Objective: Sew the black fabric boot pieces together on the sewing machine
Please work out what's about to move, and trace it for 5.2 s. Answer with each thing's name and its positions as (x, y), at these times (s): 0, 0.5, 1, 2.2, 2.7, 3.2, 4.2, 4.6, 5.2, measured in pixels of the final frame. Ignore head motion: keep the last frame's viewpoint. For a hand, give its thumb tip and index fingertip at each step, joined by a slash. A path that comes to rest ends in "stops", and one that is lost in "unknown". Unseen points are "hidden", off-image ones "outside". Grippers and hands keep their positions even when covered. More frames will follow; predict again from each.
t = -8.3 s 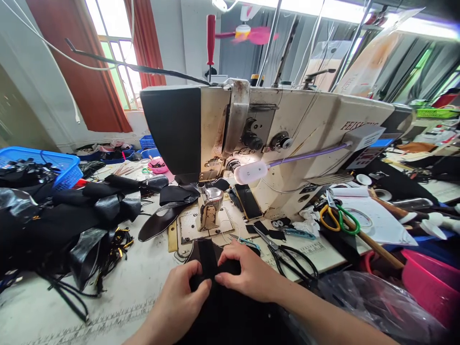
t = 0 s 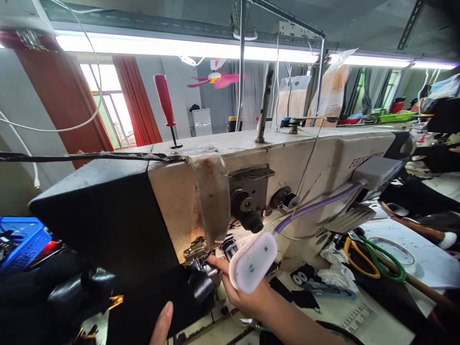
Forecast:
black fabric boot upper: (169, 299) (159, 295) (166, 309) outside outside outside outside outside outside
black-handled scissors: hidden (292, 312) (313, 329) outside outside outside stops
right hand: (223, 275)/(213, 262) (304, 308)/(285, 292) outside/(325, 325) outside outside outside outside outside unknown

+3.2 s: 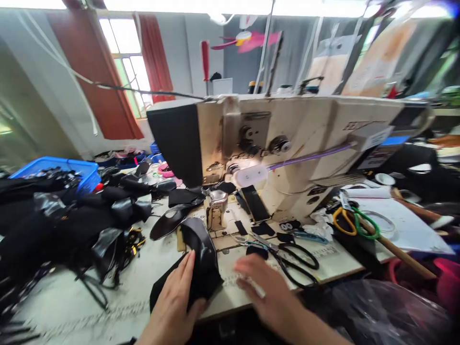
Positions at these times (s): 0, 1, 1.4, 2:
black fabric boot upper: (193, 273) (185, 259) (164, 262) (151, 262)
left hand: (192, 292)/(192, 253) (162, 275)/(168, 298) (149, 286)/(158, 287) (116, 292)/(126, 303)
right hand: (242, 277)/(232, 269) (170, 298)/(159, 298) (161, 280)/(163, 289) (136, 292)/(140, 301)

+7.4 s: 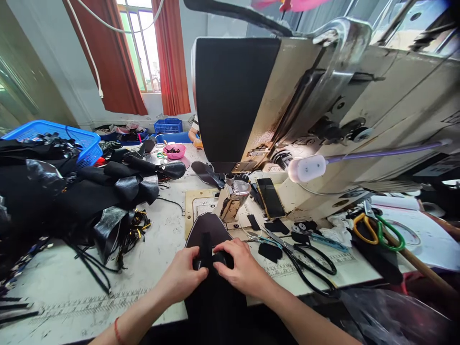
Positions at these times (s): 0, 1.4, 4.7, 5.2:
black fabric boot upper: (212, 283) (214, 280) (249, 204) (240, 199)
left hand: (204, 271)/(210, 267) (206, 268)/(199, 272) (237, 184)/(233, 186) (238, 186)/(235, 193)

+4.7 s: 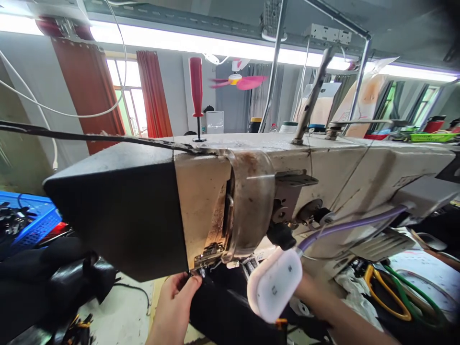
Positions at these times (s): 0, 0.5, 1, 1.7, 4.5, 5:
black fabric boot upper: (223, 309) (207, 305) (215, 302) (214, 304) (172, 300) (142, 342)
left hand: (203, 274)/(202, 273) (206, 275)/(205, 285) (198, 273)/(197, 277) (194, 273)/(193, 282) unknown

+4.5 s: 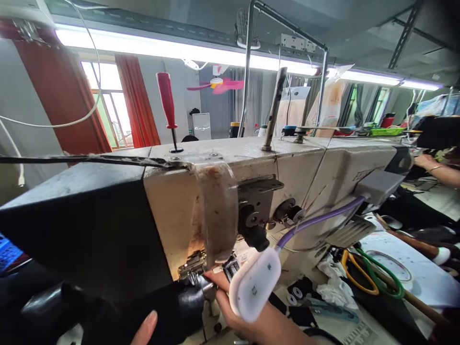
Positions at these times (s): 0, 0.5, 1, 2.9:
black fabric boot upper: (162, 311) outside outside outside
short black fabric strip: hidden (202, 290) outside hidden
right hand: (214, 296)/(209, 291) (181, 340)/(176, 341) outside outside

